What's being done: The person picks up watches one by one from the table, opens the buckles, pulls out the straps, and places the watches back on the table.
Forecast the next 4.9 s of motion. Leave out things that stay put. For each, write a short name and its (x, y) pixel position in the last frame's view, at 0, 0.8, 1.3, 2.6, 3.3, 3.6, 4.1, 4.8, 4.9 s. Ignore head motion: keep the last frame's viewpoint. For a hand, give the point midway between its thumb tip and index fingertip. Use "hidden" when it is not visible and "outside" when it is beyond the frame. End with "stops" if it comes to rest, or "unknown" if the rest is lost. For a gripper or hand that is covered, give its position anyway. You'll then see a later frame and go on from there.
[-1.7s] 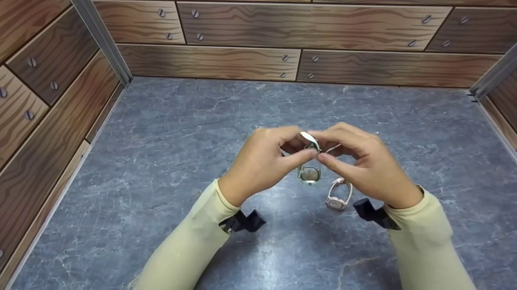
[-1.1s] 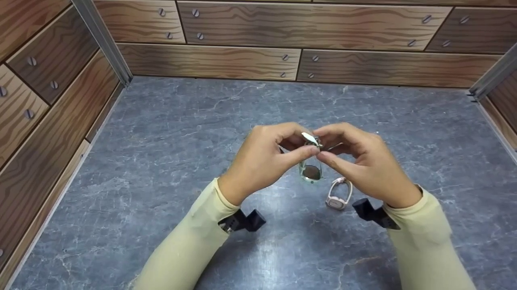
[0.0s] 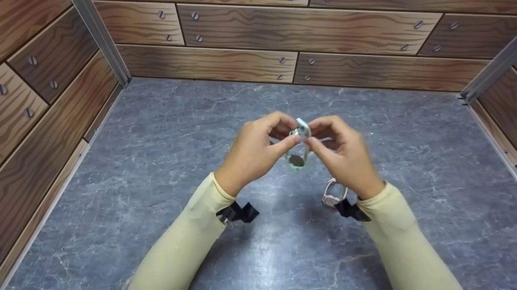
mint green wristwatch: (298, 150) (273, 167) (274, 167) (274, 167) (274, 167) (274, 167) (274, 167) hidden hidden
pale pink wristwatch: (334, 194) (334, 194) (334, 194) (334, 194) (334, 193) (328, 180) (308, 154) (309, 158) (309, 159)
left hand: (305, 139) (275, 154) (278, 141) (272, 132) (276, 138) (278, 140) (305, 153) (316, 158) (315, 157)
right hand: (312, 139) (284, 156) (301, 146) (350, 153) (341, 183) (336, 171) (324, 152) stops

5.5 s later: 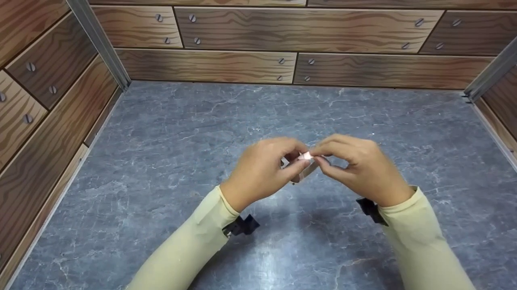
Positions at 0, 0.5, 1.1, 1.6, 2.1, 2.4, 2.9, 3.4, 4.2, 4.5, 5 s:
pale pink wristwatch: (305, 169) (301, 176) (303, 177) (307, 171) (304, 174) (305, 176) (307, 176) (315, 169) (305, 174) (305, 174) (302, 180)
left hand: (316, 163) (316, 167) (319, 169) (316, 169) (316, 167) (314, 170) (315, 169) (313, 177) (313, 171) (312, 168) (314, 173)

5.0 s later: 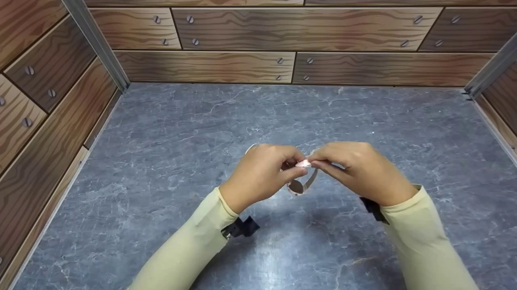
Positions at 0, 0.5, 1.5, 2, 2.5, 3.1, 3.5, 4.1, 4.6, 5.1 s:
left hand: (314, 172) (315, 172) (318, 174) (320, 167) (321, 172) (323, 166) (324, 169) (318, 167) stops
right hand: (316, 168) (319, 170) (324, 173) (327, 164) (326, 172) (332, 163) (319, 169) (321, 167) (316, 163) (317, 162)

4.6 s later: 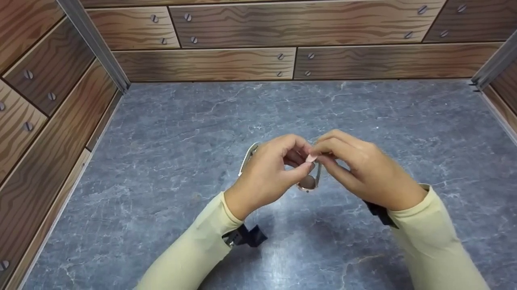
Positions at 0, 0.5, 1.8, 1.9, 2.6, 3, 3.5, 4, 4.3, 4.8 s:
pale pink wristwatch: (309, 176) (308, 178) (309, 179) (310, 179) (307, 182) (305, 184) (305, 187) (305, 186) (305, 186) (308, 182)
left hand: (319, 164) (322, 167) (322, 167) (322, 168) (320, 171) (319, 173) (320, 175) (320, 176) (320, 176) (319, 171)

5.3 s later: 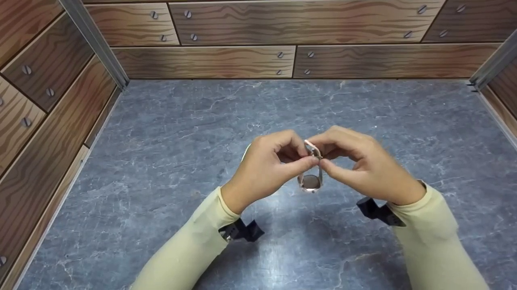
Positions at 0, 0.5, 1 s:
pale pink wristwatch: (310, 173) (311, 169) (308, 155)
left hand: (316, 164) (319, 156) (302, 133)
right hand: (316, 160) (320, 156) (323, 148)

